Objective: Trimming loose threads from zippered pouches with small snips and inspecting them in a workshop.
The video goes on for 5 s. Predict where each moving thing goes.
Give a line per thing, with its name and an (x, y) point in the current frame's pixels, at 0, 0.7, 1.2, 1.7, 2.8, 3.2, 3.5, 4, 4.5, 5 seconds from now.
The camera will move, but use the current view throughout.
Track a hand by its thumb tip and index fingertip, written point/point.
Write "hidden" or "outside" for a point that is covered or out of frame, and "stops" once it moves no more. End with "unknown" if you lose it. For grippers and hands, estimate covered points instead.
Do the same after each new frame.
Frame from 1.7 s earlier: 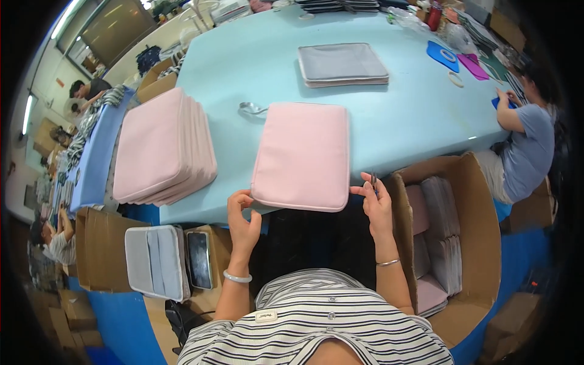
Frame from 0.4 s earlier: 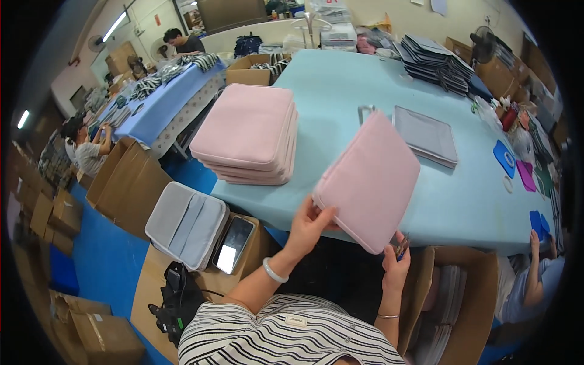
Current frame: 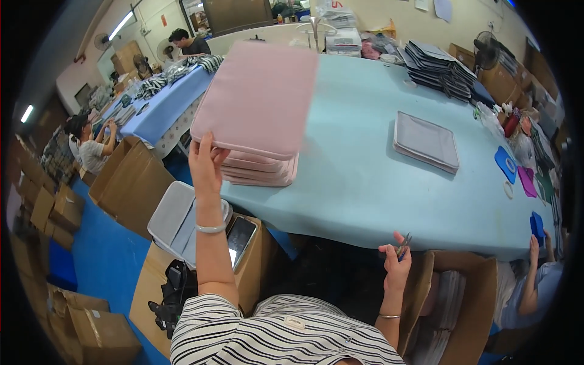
pink zippered pouch: (256, 99) (252, 118) stops
pink pouch with gray lining: (426, 141) (426, 141) (426, 141) (426, 141) (404, 217) (405, 213) (412, 207) (412, 203) (425, 211) (450, 219)
small thread snips: (402, 245) (409, 247) (434, 176) (413, 154) (443, 256) (441, 252) (453, 241) (451, 237) (463, 228) (486, 257)
left hand: (209, 133)/(211, 129) (201, 140)/(206, 157) (351, 204)/(345, 210) (350, 212)/(343, 215) (355, 230)/(355, 210) (352, 227)/(351, 206) (364, 213)/(364, 188) (360, 209)/(359, 184) (381, 205)/(389, 178) (418, 217)/(428, 205)
right hand: (389, 245)/(396, 232) (397, 245)/(396, 239) (427, 177)/(428, 173) (417, 160)/(418, 156) (431, 254)/(433, 253) (431, 249)/(432, 248) (442, 237)/(441, 237) (440, 232)/(440, 231) (452, 226)/(452, 222) (478, 240)/(479, 238)

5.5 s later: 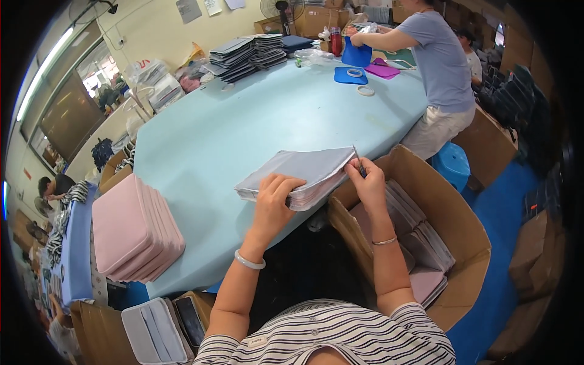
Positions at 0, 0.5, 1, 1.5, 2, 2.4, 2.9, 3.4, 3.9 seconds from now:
pink pouch with gray lining: (299, 173) (291, 172) (289, 176) (289, 175) (291, 189) (280, 194) (250, 171) (269, 161) (255, 158)
small thread snips: (360, 163) (339, 195) (347, 189) (334, 209) (356, 177) (346, 181) (309, 199) (359, 155) (324, 160)
left hand: (299, 195)/(302, 183) (300, 197)/(307, 188) (305, 201)/(310, 192) (300, 203)/(306, 193) (306, 223)/(319, 214) (279, 218)/(289, 205) (292, 212)/(267, 194) (230, 197)/(227, 191) (265, 199)/(242, 188)
right hand: (347, 166)/(350, 167) (321, 195)/(324, 198) (335, 190)/(336, 192) (320, 206)/(321, 206) (349, 172)/(359, 170) (334, 190)/(334, 182) (293, 204)/(294, 195) (330, 158)/(333, 156) (294, 164)/(297, 166)

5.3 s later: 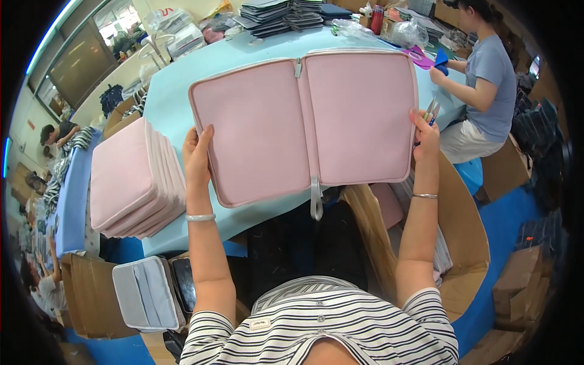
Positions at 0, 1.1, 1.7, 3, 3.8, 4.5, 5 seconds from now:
pink pouch with gray lining: (308, 128) (297, 157) stops
small thread snips: (430, 114) (396, 167) (393, 176) (379, 189) (343, 162) (308, 150) (308, 149)
left hand: (208, 126)/(210, 124) (284, 213)/(289, 206) (310, 201)/(308, 195) (303, 208)/(304, 208) (294, 171)/(295, 164) (291, 165)/(294, 160) (292, 165)/(294, 160)
right hand: (413, 108)/(414, 110) (389, 168)/(384, 176) (378, 183)/(385, 185) (378, 192)/(383, 190) (346, 166)/(346, 160) (322, 147)/(322, 150) (322, 145)/(321, 147)

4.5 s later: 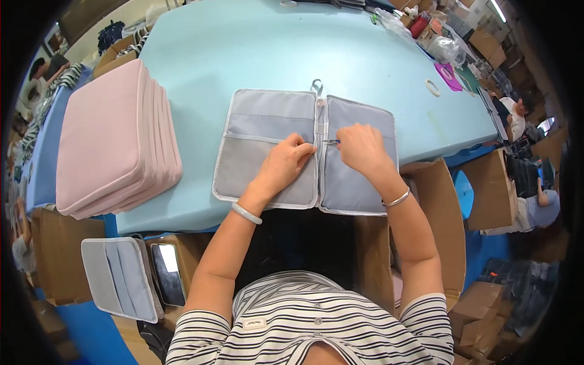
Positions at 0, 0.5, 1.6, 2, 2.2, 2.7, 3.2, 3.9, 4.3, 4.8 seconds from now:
small thread snips: (332, 141) (333, 140) (344, 140) (350, 131) (350, 136) (337, 142) (328, 142) (355, 144) (342, 153) (345, 153)
left hand: (310, 154)/(315, 149) (312, 154)/(316, 149) (311, 155)/(314, 151) (319, 149)/(317, 145) (322, 144)/(320, 141) (320, 143)/(317, 142) (320, 143)/(317, 143) (320, 181)/(307, 181) (313, 163)/(306, 153) (310, 166)/(310, 162)
right hand: (349, 143)/(347, 146) (350, 141)/(347, 143) (346, 145)/(348, 149) (348, 135)/(347, 132) (346, 142)/(347, 132) (342, 147)/(345, 140) (344, 142)/(341, 145) (350, 150)/(356, 141) (337, 159)/(344, 150) (339, 157)/(345, 150)

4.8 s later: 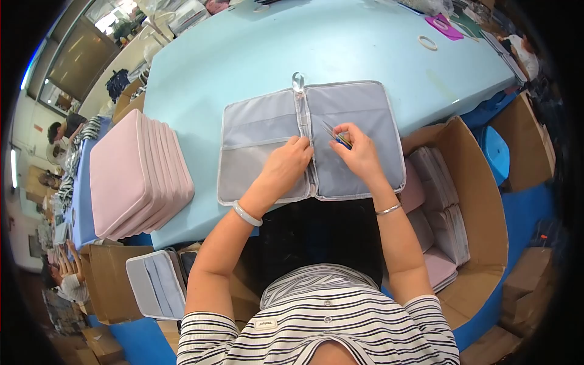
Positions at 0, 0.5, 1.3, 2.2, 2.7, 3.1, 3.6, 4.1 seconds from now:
pink pouch with gray lining: (307, 141) (307, 140) (304, 141) (305, 142) (307, 142) (306, 147) (304, 153) (304, 153)
small thread snips: (339, 137) (330, 146) (312, 152) (354, 156) (414, 164) (409, 170) (415, 178) (415, 190)
left hand: (306, 159)/(306, 155) (300, 149)/(299, 147) (301, 147)/(299, 143) (304, 211)/(303, 219) (288, 202)/(288, 190) (294, 198)/(290, 191) (288, 205)/(287, 206) (294, 207)/(293, 204)
right hand: (333, 143)/(338, 134) (327, 153)/(335, 142) (319, 156)/(326, 153) (351, 163)/(358, 151) (405, 164)/(412, 160) (399, 172)/(401, 173) (403, 178)/(408, 178) (402, 186)/(409, 186)

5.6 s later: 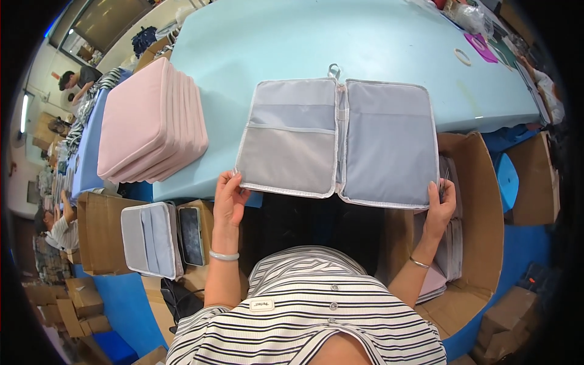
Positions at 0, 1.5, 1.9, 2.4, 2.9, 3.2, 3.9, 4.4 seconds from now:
pink pouch with gray lining: (340, 140) (333, 123) (333, 123) (333, 124) (329, 125) (330, 130) (334, 130) (337, 132)
small thread snips: (443, 187) (409, 175) (353, 205) (422, 189) (421, 187) (421, 188) (431, 188) (434, 186)
left hand: (235, 173)/(233, 172) (303, 166)/(304, 162) (313, 187)/(314, 184) (316, 174)/(314, 170) (307, 173)/(306, 173) (298, 172)/(299, 179) (305, 179)/(306, 175) (305, 188)/(309, 182)
right hand: (432, 183)/(435, 182) (403, 174)/(410, 165) (342, 200)/(342, 200) (413, 178)/(414, 177) (414, 182)/(420, 177) (410, 187)/(419, 179) (418, 187)/(426, 176) (421, 187)/(430, 176)

